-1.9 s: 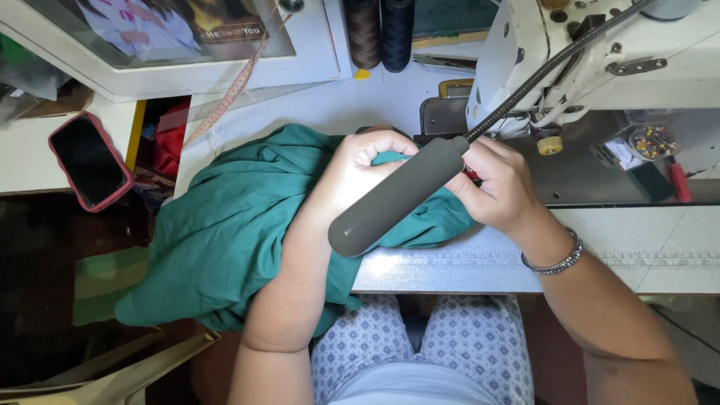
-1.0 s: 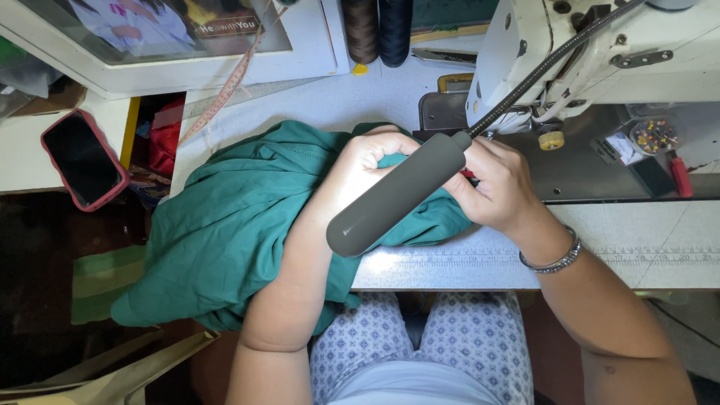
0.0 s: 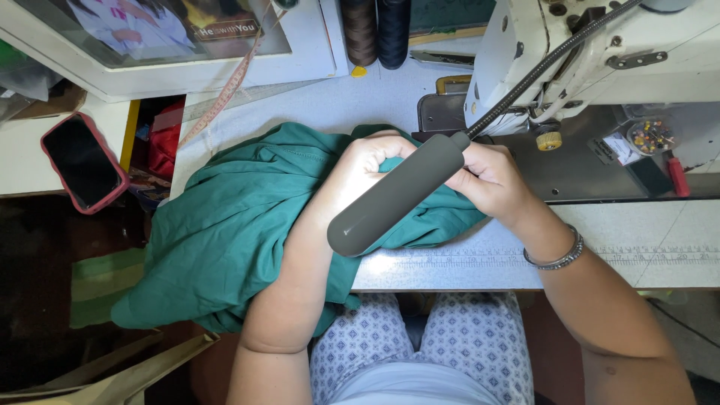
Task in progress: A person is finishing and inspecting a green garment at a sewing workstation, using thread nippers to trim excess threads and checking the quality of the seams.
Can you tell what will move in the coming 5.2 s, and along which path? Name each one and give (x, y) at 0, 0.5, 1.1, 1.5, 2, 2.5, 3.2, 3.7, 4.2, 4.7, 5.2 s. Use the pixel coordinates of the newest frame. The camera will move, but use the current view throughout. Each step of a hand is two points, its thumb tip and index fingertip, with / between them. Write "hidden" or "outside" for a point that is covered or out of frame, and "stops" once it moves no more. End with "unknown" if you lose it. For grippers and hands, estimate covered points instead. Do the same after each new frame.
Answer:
left hand: (422, 162)/(429, 168) (418, 167)/(426, 172) (415, 167)/(426, 174) (418, 167)/(424, 175) (421, 160)/(426, 167) (418, 166)/(425, 175) (414, 158)/(427, 165) (421, 170)/(434, 176) (421, 172)/(433, 173) (419, 178)/(425, 181) (413, 161)/(433, 159)
right hand: (446, 165)/(442, 176) (445, 170)/(448, 181) (446, 172)/(443, 180) (446, 173)/(441, 179) (444, 171)/(443, 173) (446, 172)/(439, 173) (451, 164)/(449, 159) (443, 181)/(456, 168) (452, 176)/(459, 168) (447, 179)/(453, 175) (448, 166)/(461, 162)

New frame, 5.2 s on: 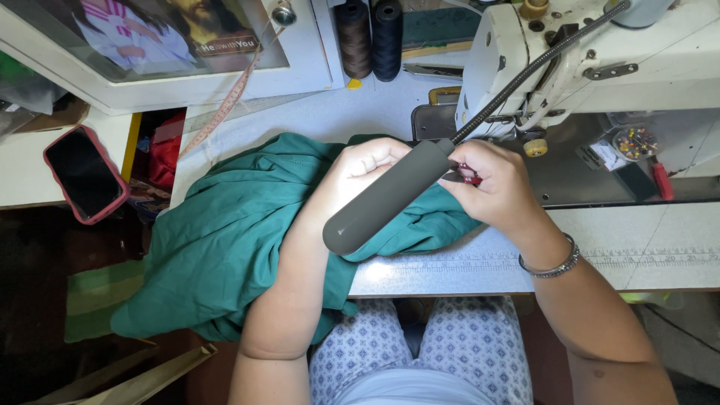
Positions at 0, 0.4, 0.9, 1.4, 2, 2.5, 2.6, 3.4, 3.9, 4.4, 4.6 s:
red thread nippers: (464, 174) (467, 184) (466, 181) (462, 178) (478, 220) (460, 177) (458, 178) (467, 187) (453, 190) (442, 186) (442, 187)
left hand: (406, 165)/(425, 163) (396, 169)/(419, 149) (414, 178)/(421, 141) (417, 172)/(424, 140) (407, 162)/(421, 161) (404, 161)/(423, 161) (404, 160)/(423, 162) (413, 171)/(425, 161) (396, 166)/(420, 169) (407, 174)/(424, 166) (408, 179)/(427, 169)
right hand: (440, 171)/(452, 167) (445, 175)/(452, 165) (445, 165)/(447, 172) (446, 169)/(450, 179) (454, 240)/(450, 232) (445, 183)/(453, 162) (443, 183)/(452, 163) (443, 193)/(447, 192) (437, 195)/(450, 181) (435, 184)/(457, 191) (436, 186)/(458, 195)

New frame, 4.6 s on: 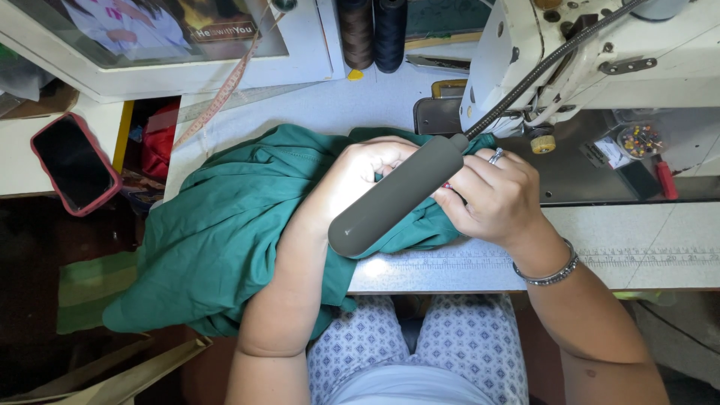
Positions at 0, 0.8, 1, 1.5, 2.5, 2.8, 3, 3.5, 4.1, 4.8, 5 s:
green garment: (244, 222) (243, 224) (239, 236) (207, 292) (307, 290) (271, 268) (251, 254) (247, 226) (247, 232) (240, 226) (241, 223)
red thread nippers: (446, 185) (452, 184) (504, 189) (647, 206) (598, 209) (541, 219) (509, 203) (517, 208) (475, 210) (414, 153) (418, 158)
left hand: (412, 176)/(432, 166) (418, 174)/(431, 153) (405, 169)/(413, 146) (321, 182)/(306, 157) (392, 272)/(398, 260) (314, 181)/(327, 162) (319, 140)/(331, 153) (376, 183)/(361, 176) (371, 172)/(335, 181) (364, 169)/(329, 174) (363, 168)/(329, 180)
right hand: (440, 184)/(462, 194) (424, 196)/(430, 167) (421, 206)/(429, 195) (646, 220)/(634, 198) (565, 203)/(556, 197) (516, 211)/(513, 207) (488, 199)/(484, 198) (488, 200)/(486, 192) (455, 214)/(457, 182) (407, 169)/(408, 142) (407, 174)/(409, 146)

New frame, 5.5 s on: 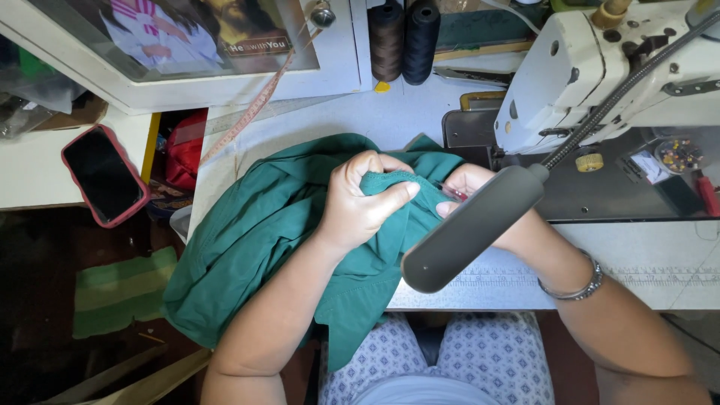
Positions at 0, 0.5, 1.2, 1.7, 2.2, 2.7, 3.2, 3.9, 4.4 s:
red thread nippers: (454, 194) (444, 196) (440, 197) hidden hidden hidden hidden hidden hidden
left hand: (412, 186)/(379, 196) (414, 190)/(385, 206) (412, 186)/(389, 202) (413, 187)/(389, 203) stops
right hand: (432, 209)/(436, 199) (451, 198)/(440, 189) (444, 194)/(436, 204) (446, 195)/(441, 205) (486, 255)/(484, 261) (491, 269)/(490, 274) (488, 268)/(489, 272) (488, 269)/(492, 273) (439, 202)/(447, 208)

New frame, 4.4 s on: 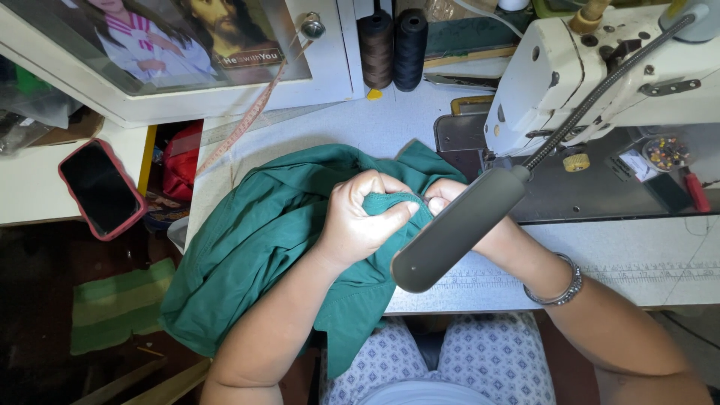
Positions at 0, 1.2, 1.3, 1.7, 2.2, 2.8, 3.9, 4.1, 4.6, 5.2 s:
green garment: (295, 244) (295, 248) (295, 248) (294, 248) (293, 249) (293, 249) (283, 234) (291, 227) (274, 248) (285, 247)
red thread nippers: hidden (421, 203) (422, 203) (431, 200) (429, 197) (425, 200) (427, 227) (392, 287) stops
left hand: (407, 201)/(386, 212) (415, 213)/(389, 218) (415, 212)/(389, 217) (414, 215)/(388, 216) (409, 212)/(396, 207) (414, 210)/(404, 205) (310, 119)/(302, 116) (338, 109)/(321, 101) (256, 377)/(148, 376) (253, 354)/(146, 385)
right hand: (432, 206)/(440, 212) (413, 208)/(424, 202) (412, 209)/(421, 201) (422, 213)/(429, 197) (423, 206)/(427, 193) (430, 201)/(429, 193) (444, 216)/(444, 196) (371, 271)/(361, 229) (359, 218)/(361, 192) (353, 297)/(337, 261)

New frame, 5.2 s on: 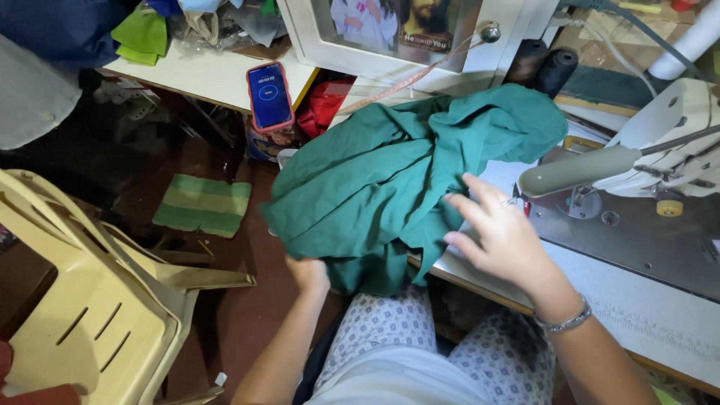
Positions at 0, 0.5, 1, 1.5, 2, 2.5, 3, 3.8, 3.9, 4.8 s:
green garment: (399, 180) (402, 104) (433, 130) (405, 138) (401, 137) (408, 143) (401, 139) (402, 132) stops
red thread nippers: (522, 201) (538, 200) (550, 199) (560, 198) (560, 208) (604, 208) (587, 200) (543, 168) (542, 169) (582, 197)
left hand: (338, 249)/(266, 228) (333, 70)/(262, 56) (481, 72)/(482, 58) (556, 100)/(566, 70) (535, 99)/(543, 89) (522, 159)/(525, 148) (494, 172)/(509, 154) (494, 177)/(509, 163) (494, 176)/(509, 163) (490, 169)/(499, 156)
right hand: (450, 229)/(452, 195) (486, 184)/(502, 144) (502, 208)/(508, 199) (528, 223)/(533, 215) (561, 219)/(548, 211) (554, 215)/(582, 185) (555, 203)/(559, 199) (542, 188)/(534, 183) (540, 187)/(533, 184) (543, 192)/(537, 192)

